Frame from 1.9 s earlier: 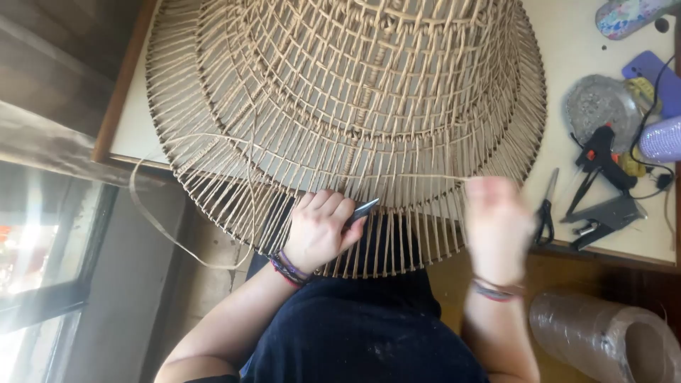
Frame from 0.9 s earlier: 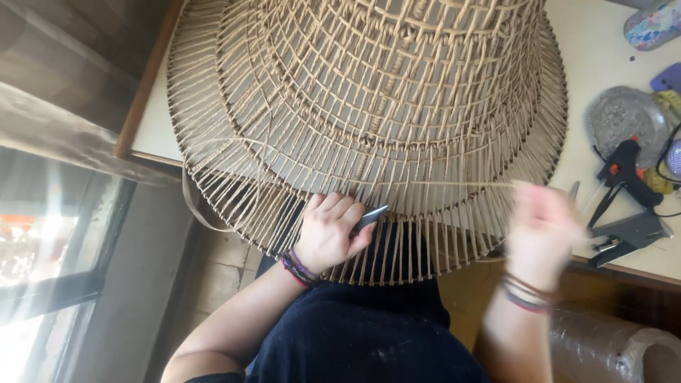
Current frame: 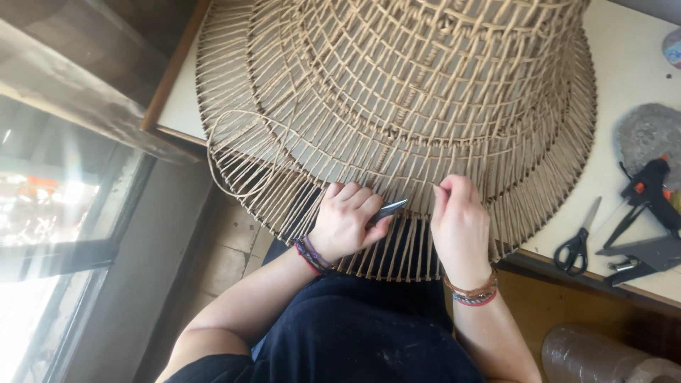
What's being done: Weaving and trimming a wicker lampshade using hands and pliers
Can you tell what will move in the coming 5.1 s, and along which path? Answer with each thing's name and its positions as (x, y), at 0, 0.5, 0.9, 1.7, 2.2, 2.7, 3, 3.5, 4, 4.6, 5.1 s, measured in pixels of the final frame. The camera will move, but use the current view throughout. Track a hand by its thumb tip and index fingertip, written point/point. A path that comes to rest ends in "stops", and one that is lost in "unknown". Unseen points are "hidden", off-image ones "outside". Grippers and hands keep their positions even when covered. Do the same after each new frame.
yellow and black needle-nose pliers: (385, 212) (385, 211) (385, 211) (381, 210) (288, 185) (278, 163) (281, 162) (323, 200) (334, 201) (296, 163) (271, 97)
long tan weaving strand: (417, 182) (416, 181) (415, 183) (430, 184) (436, 182) (447, 186) (452, 184) (447, 177) (453, 175) (466, 172) (429, 184)
left hand: (391, 220)/(375, 213) (389, 219)/(375, 212) (392, 216)/(372, 213) (388, 215)/(374, 211) (277, 151)/(294, 169) (269, 124)/(282, 150) (270, 123)/(285, 148) (315, 158)/(328, 184) (324, 162)/(338, 187) (313, 161)/(273, 128) (294, 99)/(270, 72)
right hand: (441, 188)/(443, 193) (440, 180)/(444, 185) (449, 190)/(455, 191) (461, 193)/(459, 196) (455, 183)/(467, 193) (472, 188)/(495, 208) (478, 186)/(497, 207) (468, 175)/(499, 201) (474, 170)/(496, 198) (494, 172)/(508, 178) (470, 217)/(465, 212)

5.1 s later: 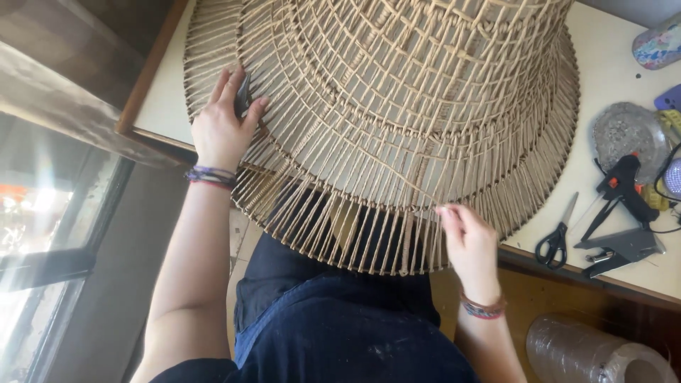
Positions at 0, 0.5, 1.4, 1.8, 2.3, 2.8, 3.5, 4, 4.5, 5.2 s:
yellow and black needle-nose pliers: (243, 96) (376, 304) (280, 223) (319, 224) (287, 202) (354, 249) (315, 209) (346, 223) (314, 220) (367, 237)
long tan weaving strand: (404, 181) (447, 168) (363, 297) (373, 291) (342, 220) (359, 190) (363, 214) (360, 191) (310, 175) (328, 232)
left hand: (266, 97)/(240, 70) (406, 318)/(424, 287) (288, 235)/(279, 222) (331, 239)/(324, 222) (289, 218)/(279, 202) (368, 261)/(361, 248) (320, 218)/(314, 194) (351, 238)/(344, 234) (328, 199)/(338, 199) (322, 190)/(316, 194)
right hand: (444, 212)/(439, 207) (448, 278)/(441, 274) (409, 245)/(413, 242) (402, 242)/(403, 239) (377, 241)/(378, 238) (381, 242)/(383, 239) (405, 233)/(405, 233) (378, 228)/(378, 224) (301, 262)/(306, 254) (368, 275)/(353, 258)

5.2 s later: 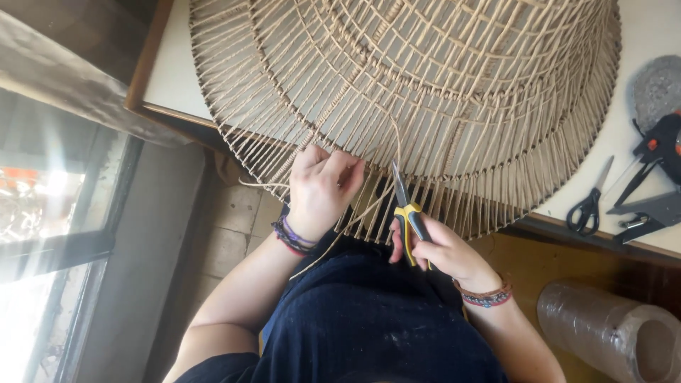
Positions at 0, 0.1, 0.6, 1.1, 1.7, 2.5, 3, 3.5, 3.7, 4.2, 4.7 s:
yellow and black needle-nose pliers: (405, 211) (403, 209) (396, 199) (441, 232) (427, 206) (462, 219) (446, 205) (492, 213) (486, 220) (471, 203) (535, 188)
long tan weaving strand: (367, 207) (365, 207) (362, 207) (326, 148) (306, 128) (340, 126) (331, 129) (422, 156) (376, 124) (357, 108) (437, 148)
left hand: (358, 162)/(353, 167) (361, 161)/(356, 167) (360, 155)/(354, 161) (416, 183)/(405, 181) (395, 157)/(384, 162) (438, 176)/(427, 171) (419, 158)/(404, 165) (418, 178)/(388, 163) (469, 188)/(471, 164) (437, 166)/(430, 177) (436, 174)/(433, 160)
right hand: (409, 250)/(391, 233) (409, 249)/(387, 226) (401, 240)/(381, 221) (444, 264)/(439, 258) (438, 243)/(413, 226) (468, 251)/(455, 241) (461, 244)/(432, 220) (489, 243)/(488, 230) (487, 249)/(478, 240) (489, 235)/(461, 226) (523, 218)/(521, 207)

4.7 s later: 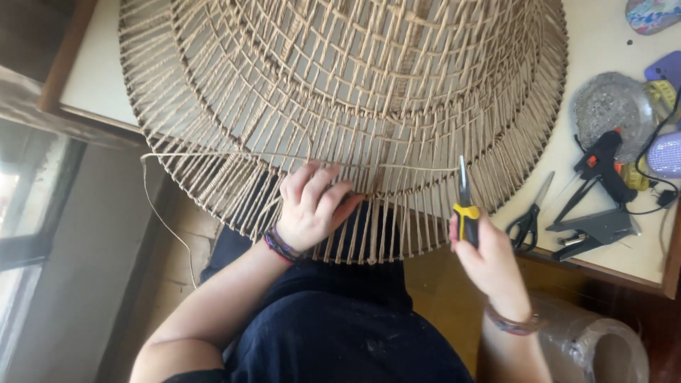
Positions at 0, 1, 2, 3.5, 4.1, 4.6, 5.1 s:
yellow and black needle-nose pliers: (466, 210) (383, 235) (404, 253) (389, 235) (374, 222) (405, 220) (402, 233)
long tan weaving strand: (372, 166) (227, 140) (309, 179) (259, 143) (255, 134) (288, 150) (284, 155)
left hand: (360, 196)/(351, 182) (331, 211)/(336, 201) (299, 205)/(305, 183) (342, 189)/(328, 197) (350, 176)/(334, 187) (341, 205)/(332, 192) (354, 200)/(351, 193)
right hand: (455, 240)/(453, 228) (393, 259)/(388, 240) (402, 283)/(400, 267) (399, 271)/(375, 256) (384, 259)/(362, 245) (404, 248)/(409, 228) (404, 265)/(397, 243)

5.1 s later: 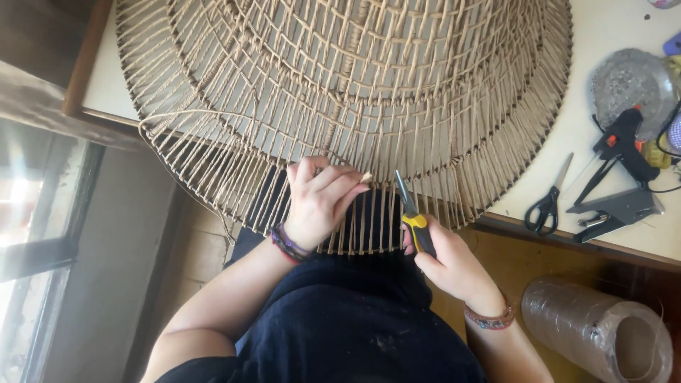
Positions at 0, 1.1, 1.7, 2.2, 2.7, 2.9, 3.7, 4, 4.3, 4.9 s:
yellow and black needle-nose pliers: (414, 219) (426, 208) (415, 214) (467, 199) (421, 223) (333, 219) (339, 199) (335, 201) (341, 196) (340, 197)
woven wicker lampshade: (351, 72) (351, 72) (351, 72) (351, 72) (351, 72) (351, 72) (348, 67) (338, 66) (343, 65) (345, 61)
long tan weaving strand: (298, 140) (315, 145) (292, 135) (382, 156) (329, 159) (329, 159) (339, 159) (415, 168) (354, 164) (440, 168)
left hand: (367, 185)/(364, 179) (365, 190)/(342, 171) (379, 172)/(364, 181) (373, 180)/(352, 176) (417, 236)/(428, 200) (330, 216)/(359, 224) (343, 208)/(327, 203) stops
right hand: (416, 250)/(409, 229) (433, 233)/(436, 213) (427, 248)/(401, 221) (457, 222)/(467, 204) (436, 245)/(433, 218) (379, 268)/(381, 226) (391, 168)/(397, 169) (529, 184)/(517, 189) (383, 165)/(395, 171) (554, 177)/(545, 190)

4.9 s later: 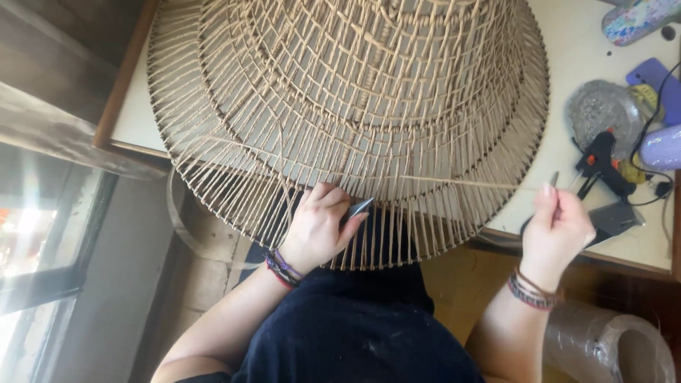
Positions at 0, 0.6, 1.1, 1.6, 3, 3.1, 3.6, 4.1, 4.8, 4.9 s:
yellow and black needle-nose pliers: (358, 210) (358, 209) (355, 212) (356, 210) (297, 192) (271, 207) (265, 177) (265, 175) (364, 204) (366, 203)
long tan weaving strand: (447, 181) (381, 180) (403, 174) (450, 173) (406, 178) (405, 176) (415, 175) (417, 174) (411, 173) (410, 175)
left hand: (362, 216)/(347, 217) (367, 218)/(351, 212) (364, 219)/(349, 212) (363, 216)/(346, 215) (306, 194)/(316, 204) (247, 168)/(286, 169) (238, 141)/(262, 170) (238, 139)/(261, 169) (378, 209)/(356, 200) (378, 207)/(356, 199)
right hand: (547, 186)/(540, 197) (409, 183)/(415, 186) (427, 176)/(424, 175) (522, 168)/(520, 178) (420, 179)/(443, 187) (420, 174)/(451, 191) (438, 179)/(469, 191) (441, 177)/(472, 190) (430, 171)/(465, 188) (428, 176)/(464, 190)

